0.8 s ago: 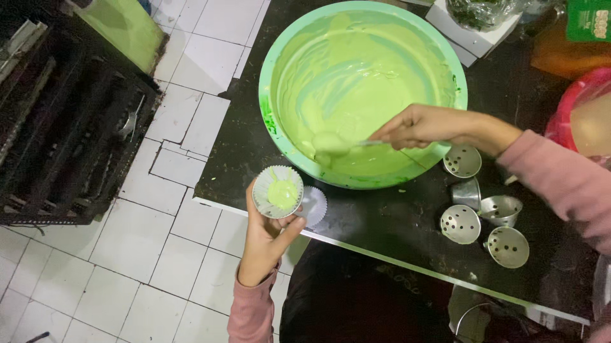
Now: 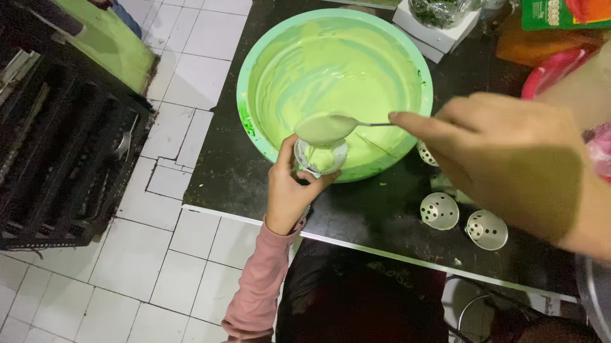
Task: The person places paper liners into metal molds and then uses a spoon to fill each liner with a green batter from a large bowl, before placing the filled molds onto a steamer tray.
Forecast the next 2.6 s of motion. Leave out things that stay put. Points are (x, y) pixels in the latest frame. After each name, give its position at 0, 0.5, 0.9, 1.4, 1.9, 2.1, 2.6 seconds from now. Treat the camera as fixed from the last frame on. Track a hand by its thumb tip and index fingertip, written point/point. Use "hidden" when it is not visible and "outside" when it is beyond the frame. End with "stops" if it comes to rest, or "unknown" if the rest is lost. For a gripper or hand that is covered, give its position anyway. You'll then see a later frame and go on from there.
metal mold with paper liner: (320, 155) (322, 159) (315, 161) (279, 160) (263, 161) (261, 160) (306, 131)
metal spoon: (357, 124) (360, 137) (344, 133) (376, 81) (326, 148) (334, 130) (377, 56)
left hand: (336, 176)/(309, 143) (343, 184)/(313, 149) (332, 184)/(307, 144) (300, 183)/(268, 146) (286, 183)/(250, 150) (285, 180)/(249, 148) (322, 153)/(291, 122)
right hand: (429, 129)/(397, 131) (425, 149)/(407, 149) (395, 144)/(373, 129) (389, 90)/(383, 86) (356, 142)/(346, 145) (372, 130)/(358, 131) (430, 70)/(409, 68)

